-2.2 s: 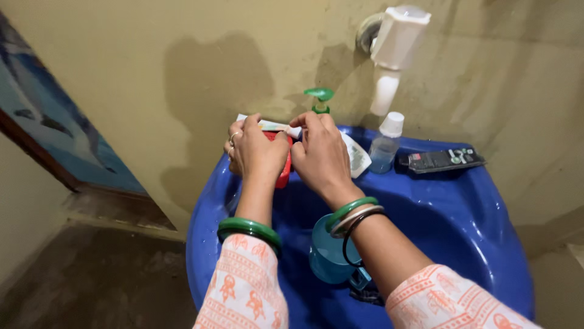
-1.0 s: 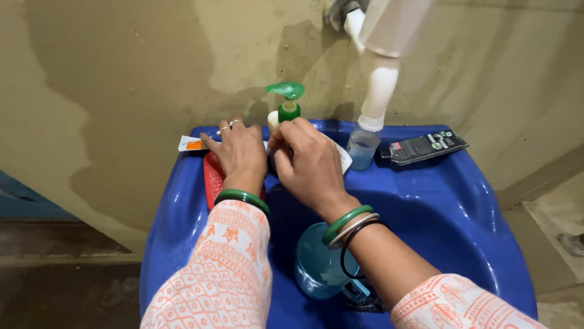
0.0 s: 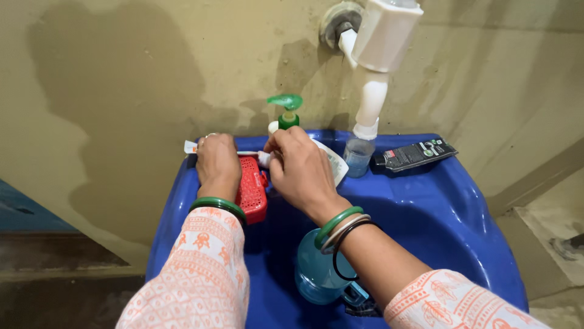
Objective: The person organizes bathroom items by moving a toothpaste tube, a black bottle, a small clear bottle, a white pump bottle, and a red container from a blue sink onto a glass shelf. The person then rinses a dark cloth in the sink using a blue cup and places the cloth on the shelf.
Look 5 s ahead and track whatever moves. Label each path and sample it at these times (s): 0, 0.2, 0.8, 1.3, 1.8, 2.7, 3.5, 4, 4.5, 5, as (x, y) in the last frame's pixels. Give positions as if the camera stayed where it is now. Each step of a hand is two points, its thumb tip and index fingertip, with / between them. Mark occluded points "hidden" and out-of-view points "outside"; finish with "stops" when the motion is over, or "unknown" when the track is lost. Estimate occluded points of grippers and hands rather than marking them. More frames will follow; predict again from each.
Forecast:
white Dant Kanti toothpaste tube: (233, 153) (229, 137) (239, 122) (352, 145) outside hidden outside outside outside outside
left hand: (226, 146)/(228, 147) (225, 129)/(226, 131) (237, 96)/(243, 84) outside unknown
right hand: (274, 156)/(272, 147) (264, 158)/(259, 147) (232, 139)/(239, 118) (340, 138)/(336, 134) outside unknown

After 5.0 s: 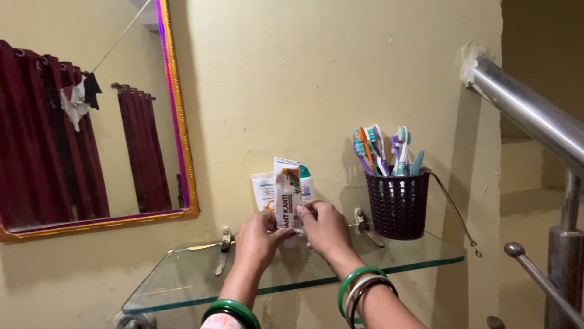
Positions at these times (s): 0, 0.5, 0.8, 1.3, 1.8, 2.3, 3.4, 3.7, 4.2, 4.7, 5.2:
white Dant Kanti toothpaste tube: (288, 200) (290, 203) (291, 203) (311, 202) (341, 196) (369, 144) (398, 152) (400, 155) (385, 166) (383, 168) (384, 172)
left hand: (293, 232)/(280, 226) (294, 227)/(274, 221) (283, 215)/(267, 224) (291, 208)/(279, 209) (313, 208)/(305, 203) (375, 183)/(364, 171) (399, 129)/(394, 104) (394, 132)/(399, 106) (369, 160)/(374, 153) (373, 156)/(372, 152) (360, 118)/(336, 112)
right hand: (299, 207)/(302, 211) (298, 215)/(303, 216) (299, 221)/(310, 213) (302, 207)/(312, 201) (330, 188)/(344, 178) (368, 114)/(375, 127) (402, 153)/(405, 140) (406, 136)/(414, 102) (399, 168)/(390, 158) (389, 170)/(385, 163) (379, 117)/(381, 115)

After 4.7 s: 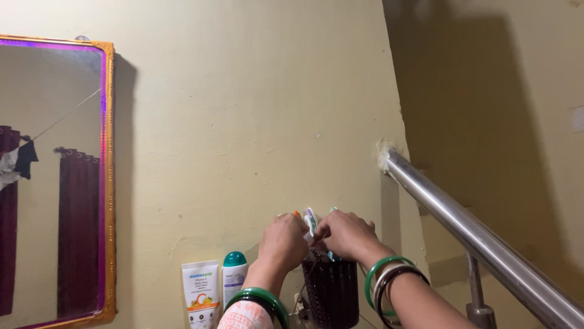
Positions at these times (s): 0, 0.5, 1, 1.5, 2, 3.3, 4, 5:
left hand: (305, 237)/(305, 233) (287, 204)/(269, 198) (172, 188)/(177, 197) (99, 279)/(124, 268) outside outside outside outside
right hand: (320, 249)/(316, 242) (303, 203)/(307, 200) (225, 201)/(218, 212) (178, 287)/(170, 280) outside outside outside outside

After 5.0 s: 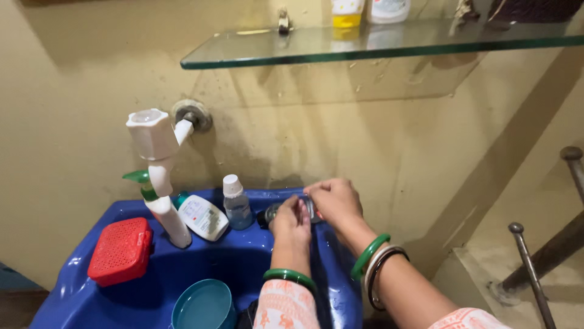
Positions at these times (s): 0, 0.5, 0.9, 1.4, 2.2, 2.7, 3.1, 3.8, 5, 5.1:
black Colgate toothpaste tube: (292, 212) (289, 217) (291, 211) (258, 240) (188, 256) (174, 236) (180, 229) (173, 232) (179, 239) (188, 237)
white plastic tap knob: (152, 134) (152, 134) (152, 134) (152, 134) (157, 128) (149, 130) (148, 134) (159, 133) (193, 128) (193, 128)
left hand: (295, 196)/(295, 199) (274, 227)/(276, 221) (263, 233)/(267, 226) (244, 218)/(249, 230) (209, 200)/(204, 185) (210, 193)/(206, 182) (208, 189)/(220, 173) (207, 202)/(218, 185) (206, 184)/(198, 178) (210, 187)/(210, 183)
right hand: (311, 191)/(307, 194) (299, 235)/(284, 200) (301, 222)/(295, 209) (278, 254)/(275, 245) (142, 134)/(163, 105) (157, 139)/(140, 114) (167, 145)/(136, 116) (180, 143)/(147, 110) (201, 217)/(199, 206) (206, 209)/(204, 201)

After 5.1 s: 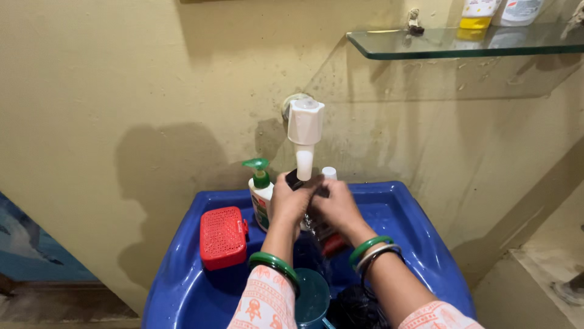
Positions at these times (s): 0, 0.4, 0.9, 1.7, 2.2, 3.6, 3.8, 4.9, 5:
black Colgate toothpaste tube: (318, 222) (308, 218) (307, 215) (307, 221) (329, 245) (545, 243) (567, 234) outside outside
white plastic tap knob: (306, 122) (306, 121) (304, 121) (300, 121) (304, 122) (371, 125) stops
left hand: (324, 176)/(314, 174) (325, 185)/(317, 178) (329, 189)/(322, 178) (325, 201)/(318, 188) (337, 205)/(331, 204) (540, 188)/(517, 169) (532, 175)/(509, 157) (575, 252)/(537, 222) (559, 230)/(515, 197)
right hand: (309, 198)/(304, 191) (319, 136)/(320, 95) (288, 120)/(298, 104) (285, 113)/(309, 105) (287, 121)/(316, 110) (548, 315)/(522, 302) outside/(567, 281) outside outside

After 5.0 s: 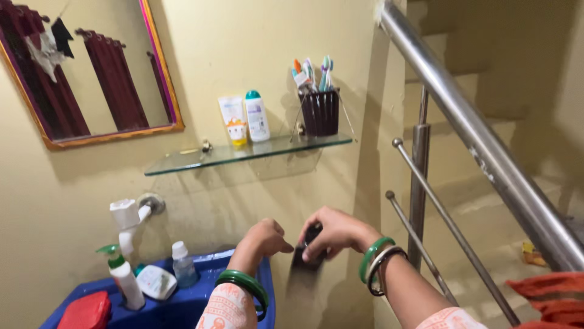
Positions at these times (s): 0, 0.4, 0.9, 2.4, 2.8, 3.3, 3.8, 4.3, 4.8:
black Colgate toothpaste tube: (308, 256) (300, 159) (305, 21) (319, 50) (321, 53) (325, 64) (321, 78) (317, 78) (315, 81)
left hand: (292, 253)/(281, 238) (297, 171)/(296, 167) (304, 27)/(303, 27) (311, 44)/(307, 43) (313, 47)/(308, 47) (317, 58)/(311, 57) (315, 64)/(308, 57) (305, 71)/(313, 45) (305, 68)/(305, 62)
right hand: (310, 255)/(310, 240) (299, 140)/(297, 122) (310, 19)/(310, 14) (324, 43)/(330, 36) (327, 46)/(329, 40) (328, 56)/(333, 52) (327, 80)/(331, 79) (322, 67)/(315, 54) (321, 62)/(323, 44)

